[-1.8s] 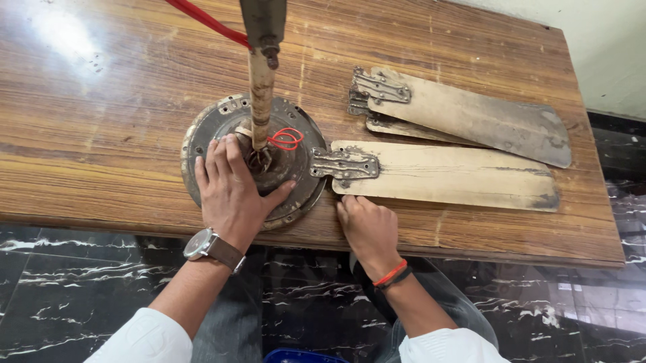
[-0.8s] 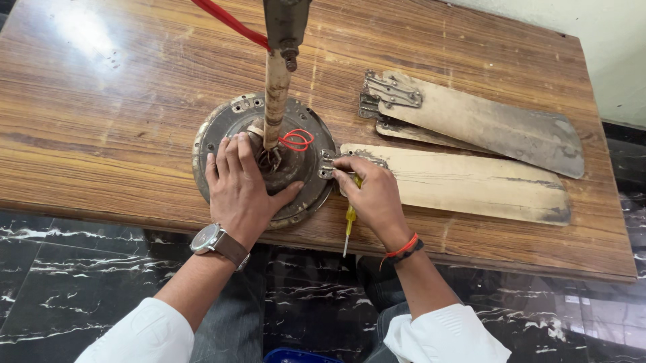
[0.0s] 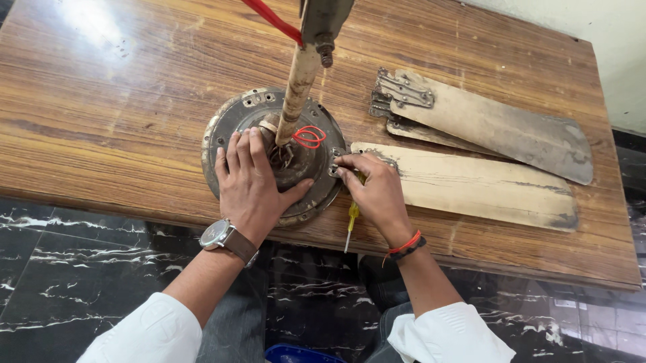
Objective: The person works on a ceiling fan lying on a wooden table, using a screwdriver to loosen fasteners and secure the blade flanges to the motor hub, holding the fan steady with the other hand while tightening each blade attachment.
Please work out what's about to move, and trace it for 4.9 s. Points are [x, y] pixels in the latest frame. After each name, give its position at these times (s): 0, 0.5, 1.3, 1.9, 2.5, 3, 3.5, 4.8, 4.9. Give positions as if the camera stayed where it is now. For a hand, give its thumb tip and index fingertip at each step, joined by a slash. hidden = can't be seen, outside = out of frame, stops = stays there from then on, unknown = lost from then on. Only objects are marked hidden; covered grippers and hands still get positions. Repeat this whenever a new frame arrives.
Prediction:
yellow screwdriver: [354, 210] [354, 214] [357, 205] [369, 152] [376, 154] [374, 154] [373, 154] [358, 163] [358, 163]
right hand: [340, 171]/[339, 161] [334, 175]/[337, 164] [343, 168]/[352, 167] [393, 150]/[393, 141] [392, 149]/[401, 129] [389, 151]/[399, 126] [387, 152]/[398, 126] [364, 162]/[379, 149] [364, 162]/[378, 149]

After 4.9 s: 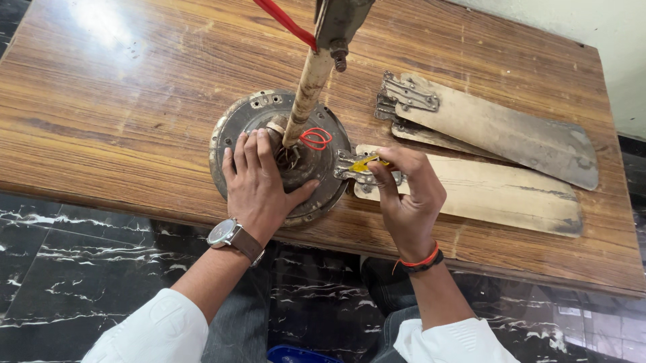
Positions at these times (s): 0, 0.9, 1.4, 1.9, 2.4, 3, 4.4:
right hand: [369, 164]/[383, 151] [369, 164]/[382, 142] [380, 157]/[383, 134] [382, 157]/[387, 138] [375, 162]/[384, 144] stops

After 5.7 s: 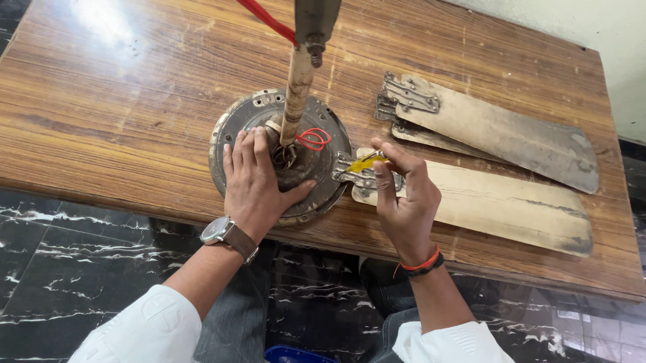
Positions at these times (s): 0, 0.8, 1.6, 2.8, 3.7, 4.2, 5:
right hand: [374, 164]/[386, 147] [377, 162]/[383, 145] [370, 164]/[392, 148] [362, 166]/[377, 138] [366, 163]/[374, 131] [374, 158]/[386, 130] [372, 165]/[376, 134]

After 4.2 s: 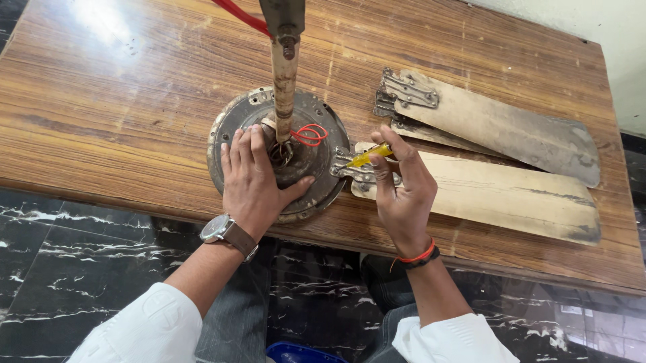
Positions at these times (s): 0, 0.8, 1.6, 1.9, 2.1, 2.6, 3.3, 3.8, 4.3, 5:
right hand: [373, 155]/[385, 126] [371, 161]/[374, 130] [369, 156]/[385, 142] [374, 160]/[380, 142] [366, 160]/[377, 143] [351, 169]/[379, 155] [365, 158]/[374, 125] [372, 157]/[377, 127] [368, 158]/[374, 132] [370, 160]/[372, 133]

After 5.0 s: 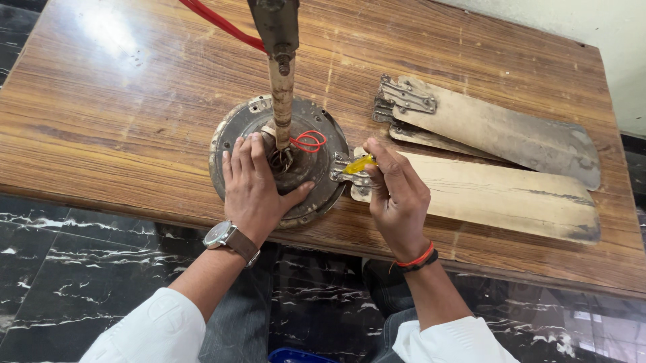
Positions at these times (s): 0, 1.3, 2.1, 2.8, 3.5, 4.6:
right hand: [368, 165]/[370, 139] [355, 170]/[375, 156] [361, 165]/[371, 137] [368, 163]/[370, 136] [362, 163]/[373, 137] [356, 166]/[367, 138]

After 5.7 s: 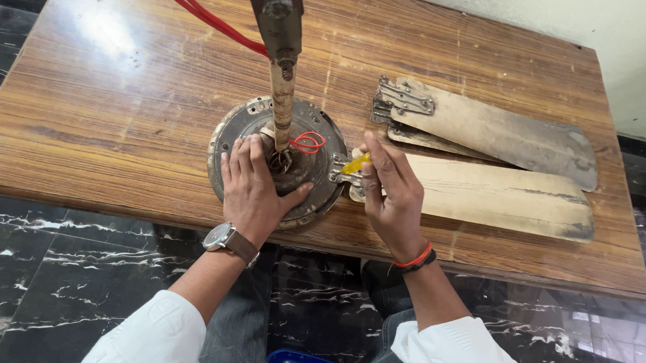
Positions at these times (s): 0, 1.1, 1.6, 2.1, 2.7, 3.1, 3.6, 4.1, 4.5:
beige fan blade with metal flange: [465, 192] [465, 192] [465, 192] [465, 192] [465, 192] [465, 192] [465, 192] [472, 185] [471, 143]
small dark screw: [332, 176] [333, 177] [332, 176] [333, 176] [333, 177] [332, 176] [333, 177] [332, 174] [331, 163]
left hand: [309, 187]/[254, 134] [309, 187]/[253, 134] [309, 187]/[254, 134] [308, 187]/[254, 133] [309, 187]/[254, 134] [309, 187]/[253, 135] [310, 186]/[254, 134] [307, 187]/[251, 135] [298, 194]/[244, 143]
right hand: [364, 164]/[367, 134] [358, 166]/[364, 138] [354, 168]/[360, 143] [349, 177]/[353, 156] [356, 165]/[374, 148] [366, 166]/[368, 139] [350, 174]/[353, 149] [359, 166]/[369, 142] [361, 167]/[371, 144]

